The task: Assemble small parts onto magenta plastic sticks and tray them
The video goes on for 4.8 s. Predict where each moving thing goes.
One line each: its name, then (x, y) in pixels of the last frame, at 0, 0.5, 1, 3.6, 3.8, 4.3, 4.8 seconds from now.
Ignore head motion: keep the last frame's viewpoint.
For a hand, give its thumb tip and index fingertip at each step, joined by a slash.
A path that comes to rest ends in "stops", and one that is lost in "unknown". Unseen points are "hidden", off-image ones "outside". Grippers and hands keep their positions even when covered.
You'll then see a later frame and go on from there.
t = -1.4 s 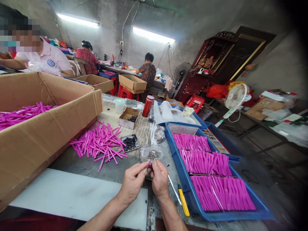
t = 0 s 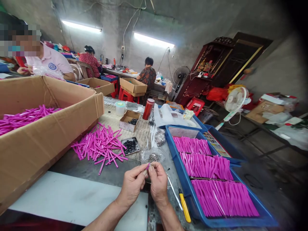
magenta plastic stick: (148, 167) (148, 168) (148, 167) outside stops
left hand: (147, 172)/(150, 165) (147, 172)/(151, 166) (148, 172)/(152, 166) outside outside outside (100, 168)/(101, 171)

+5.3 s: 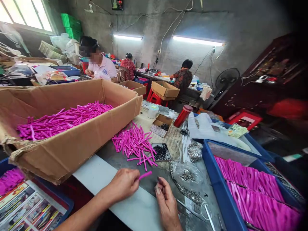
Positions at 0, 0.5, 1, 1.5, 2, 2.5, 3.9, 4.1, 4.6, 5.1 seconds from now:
magenta plastic stick: (144, 175) (154, 179) (149, 170) (149, 172) (148, 172) (148, 172) (146, 164) (146, 166) (146, 164) (148, 164)
left hand: (136, 179)/(136, 184) (155, 181)/(156, 177) (152, 167)/(152, 169) (150, 168)/(150, 169) (150, 168)/(150, 170) (151, 168)/(150, 169) (149, 166)/(151, 165) (150, 168)/(152, 168) (150, 164)/(145, 170) (151, 166)/(151, 170)
right hand: (158, 189)/(157, 181) (164, 182)/(160, 188) (166, 153)/(164, 154) (164, 156)/(162, 156) (164, 156)/(162, 157) (163, 155)/(162, 156) (155, 165)/(157, 167) (153, 166)/(156, 169) (152, 168)/(153, 170) (154, 167)/(155, 170)

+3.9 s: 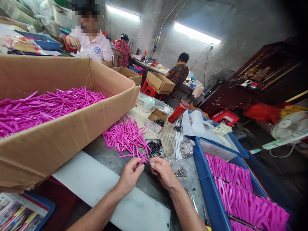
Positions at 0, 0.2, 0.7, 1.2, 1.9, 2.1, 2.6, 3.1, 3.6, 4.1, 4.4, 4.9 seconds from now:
magenta plastic stick: (141, 163) (141, 166) (140, 163) (143, 164) (148, 168) stops
small black plastic part: (149, 162) (147, 164) (146, 165) (148, 164) (152, 167) stops
small silver metal part: hidden hidden hidden hidden hidden hidden hidden hidden hidden hidden (180, 166) (169, 173)
left hand: (144, 165)/(146, 164) (145, 167)/(147, 168) (145, 164)/(140, 170) (147, 166)/(146, 170) (149, 170)/(147, 176) (149, 171)/(149, 177) (149, 172)/(149, 178) (148, 170)/(146, 176) stops
right hand: (151, 164)/(153, 167) (148, 166)/(152, 169) (147, 168)/(148, 170) (150, 167)/(150, 170) (154, 170)/(156, 174) (154, 170)/(156, 174) (154, 168)/(156, 172) (159, 165)/(158, 168) (180, 169)/(177, 171) (178, 170)/(175, 173) (181, 167)/(178, 170) (159, 183)/(156, 183)

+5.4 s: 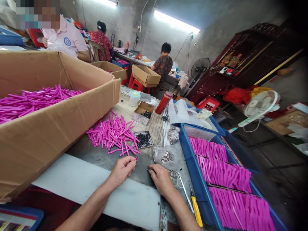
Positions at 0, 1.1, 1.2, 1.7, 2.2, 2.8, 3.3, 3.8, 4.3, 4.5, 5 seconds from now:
magenta plastic stick: (135, 159) (133, 159) (134, 160) (140, 165) (144, 164) (149, 168) stops
small black plastic part: (137, 158) (136, 157) (137, 158) (142, 162) hidden hidden hidden hidden hidden hidden hidden
left hand: (137, 160)/(134, 168) (135, 162)/(135, 158) (135, 162)/(136, 159) (142, 170)/(144, 164) (144, 170)/(147, 162) (148, 174)/(152, 166) (148, 175)/(153, 167) stops
right hand: (151, 170)/(147, 171) (150, 167)/(148, 171) (149, 167)/(148, 170) (149, 169)/(150, 172) (152, 170)/(152, 171) (155, 168)/(154, 172) (154, 169)/(154, 173) (154, 168)/(154, 174) (155, 168)/(153, 175) (155, 169)/(152, 174) (153, 169)/(153, 176)

